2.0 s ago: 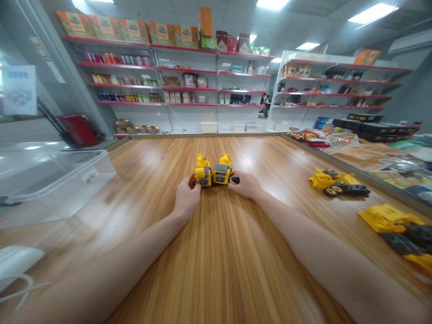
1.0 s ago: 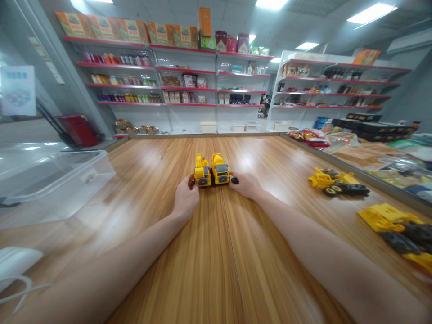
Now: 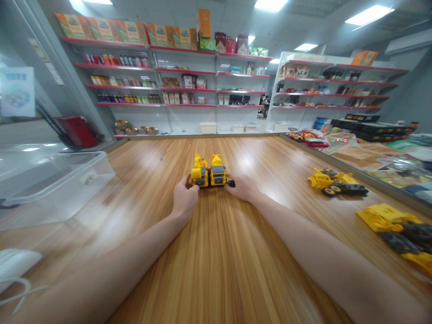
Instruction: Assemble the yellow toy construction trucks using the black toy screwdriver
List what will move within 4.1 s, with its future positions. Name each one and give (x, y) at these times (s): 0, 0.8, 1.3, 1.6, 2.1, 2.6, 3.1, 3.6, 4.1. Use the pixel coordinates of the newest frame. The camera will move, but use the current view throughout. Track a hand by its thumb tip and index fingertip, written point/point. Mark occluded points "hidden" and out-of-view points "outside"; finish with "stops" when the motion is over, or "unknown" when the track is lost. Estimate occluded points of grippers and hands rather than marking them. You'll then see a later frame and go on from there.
black toy screwdriver: (232, 184) (233, 182) (232, 181) (233, 181) (232, 180) (232, 180) (232, 180) (232, 181) (237, 176)
left hand: (198, 186)/(196, 174) (196, 187)/(191, 176) (196, 187)/(192, 175) (196, 187)/(193, 175) (196, 187)/(193, 175) (196, 187)/(192, 175) (196, 187)/(192, 175) (196, 187)/(191, 175) (206, 188)/(209, 187)
right hand: (227, 185)/(225, 175) (227, 182)/(226, 175) (227, 181)/(226, 175) (227, 181)/(226, 174) (226, 181)/(226, 174) (226, 180)/(225, 173) (226, 181)/(225, 173) (226, 181)/(225, 172) (235, 179)/(235, 169)

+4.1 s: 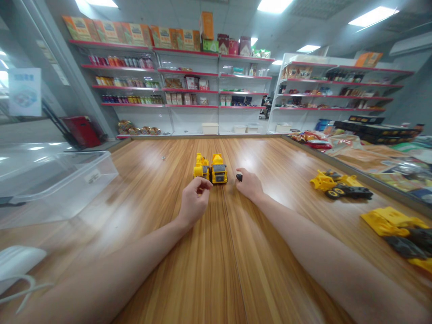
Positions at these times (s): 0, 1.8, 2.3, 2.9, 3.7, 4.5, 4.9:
black toy screwdriver: (239, 177) hidden hidden hidden (366, 296) (283, 247) (277, 240)
pile of yellow and gray toy truck parts: (404, 238) outside (424, 270) (267, 299) (261, 287) stops
black toy truck chassis: hidden hidden hidden hidden (263, 260) (259, 259) (252, 250)
left hand: (208, 189)/(211, 188) outside/(409, 219) outside/(387, 237) outside/(253, 251) (246, 195)/(244, 202) stops

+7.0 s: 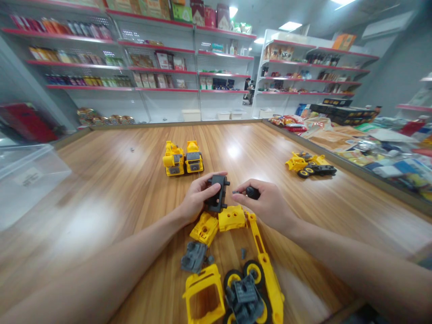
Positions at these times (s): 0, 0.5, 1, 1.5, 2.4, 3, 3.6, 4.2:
black toy screwdriver: (252, 193) (241, 220) (242, 239) (256, 248) (246, 245) (253, 200) (254, 195) (252, 193)
black toy truck chassis: (217, 193) (215, 194) (215, 195) (215, 196) (220, 196) (228, 199) (231, 205) (231, 208)
black toy wheel with yellow hub: (253, 273) (253, 273) (253, 273) (253, 271) (233, 255) (235, 194) (235, 188) (232, 189)
left hand: (222, 186)/(225, 173) (220, 186)/(226, 177) (221, 187)/(226, 179) (221, 188)/(227, 183) (221, 188)/(226, 182) (226, 196)/(225, 186) (225, 199)/(230, 189) (228, 201)/(232, 193)
right hand: (235, 195)/(236, 195) (228, 232)/(226, 227) (235, 253)/(226, 248) (256, 271)/(241, 270) (242, 270)/(226, 255) (236, 204)/(233, 186) (239, 195)/(233, 183) (237, 195)/(232, 184)

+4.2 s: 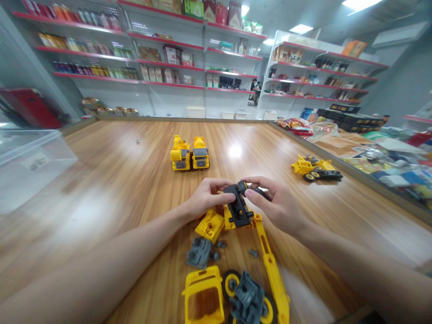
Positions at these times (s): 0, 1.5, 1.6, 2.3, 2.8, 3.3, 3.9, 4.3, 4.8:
black toy screwdriver: (262, 193) (262, 191) (260, 195) (264, 190) (261, 196) (258, 195) (257, 193) (264, 180) (256, 182)
black toy truck chassis: (238, 206) (231, 203) (231, 202) (230, 204) (227, 213) (225, 214) (227, 217) (224, 208) (225, 210)
black toy wheel with yellow hub: (242, 187) (235, 185) (234, 183) (235, 186) (237, 196) (237, 197) (238, 200) (234, 191) (235, 193)
small gray toy screw: hidden (246, 191) (246, 191) (247, 195) (242, 198) (240, 196) (238, 193) stops
left hand: (237, 198)/(240, 191) (233, 190)/(240, 186) (232, 188)/(239, 184) (233, 190)/(240, 187) (238, 199)/(240, 203) (237, 199)/(238, 206) (237, 201)/(242, 207) (232, 191)/(238, 197) (233, 193)/(239, 200)
right hand: (247, 193)/(241, 182) (250, 192)/(247, 193) (249, 198)/(248, 202) (250, 192)/(251, 194) (243, 198)/(244, 198) (239, 202)/(245, 199) (241, 197)/(244, 192) (255, 181)/(251, 176) (256, 182)/(256, 172)

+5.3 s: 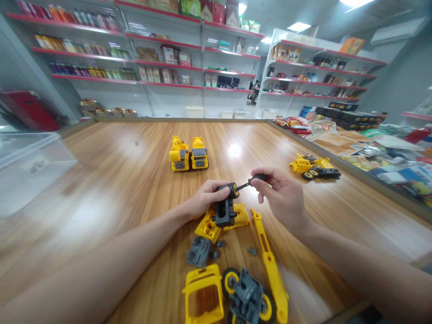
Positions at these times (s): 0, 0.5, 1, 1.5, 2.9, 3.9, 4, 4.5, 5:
black toy screwdriver: (255, 180) (249, 182) (247, 184) (250, 195) (253, 204) (252, 205) (252, 205) (252, 205) (251, 213)
black toy truck chassis: (225, 207) (219, 201) (215, 204) (215, 209) (217, 216) stops
black toy wheel with yellow hub: (234, 190) (227, 184) (226, 188) (228, 193) (230, 201) stops
left hand: (233, 191)/(237, 198) (227, 181)/(233, 181) (226, 181)/(229, 191) (231, 188)/(230, 199) (235, 195)/(234, 204) stops
right hand: (255, 180)/(253, 172) (252, 184)/(245, 173) (248, 184)/(243, 180) (240, 199)/(241, 195) (238, 203)/(238, 205) (238, 204)/(239, 210) (238, 203)/(240, 210) (237, 202)/(242, 215) (239, 198)/(241, 215)

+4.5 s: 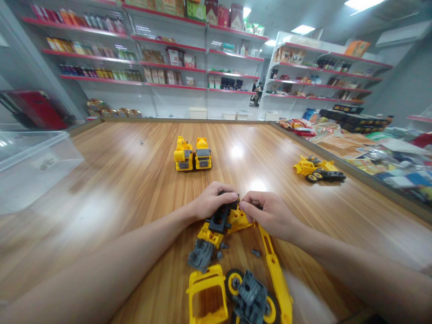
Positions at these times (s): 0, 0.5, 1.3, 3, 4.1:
black toy screwdriver: (256, 206) (255, 214) (257, 204) (256, 186) (250, 256)
black toy truck chassis: (220, 217) (220, 216) (220, 217) (235, 193) (231, 185)
left hand: (239, 197)/(237, 206) (238, 194)/(237, 205) (239, 195)/(235, 206) (237, 186)/(235, 188) (234, 186)/(233, 176)
right hand: (242, 203)/(246, 216) (243, 199)/(245, 217) (242, 204)/(242, 208) (251, 186)/(256, 201) (242, 266)/(228, 271)

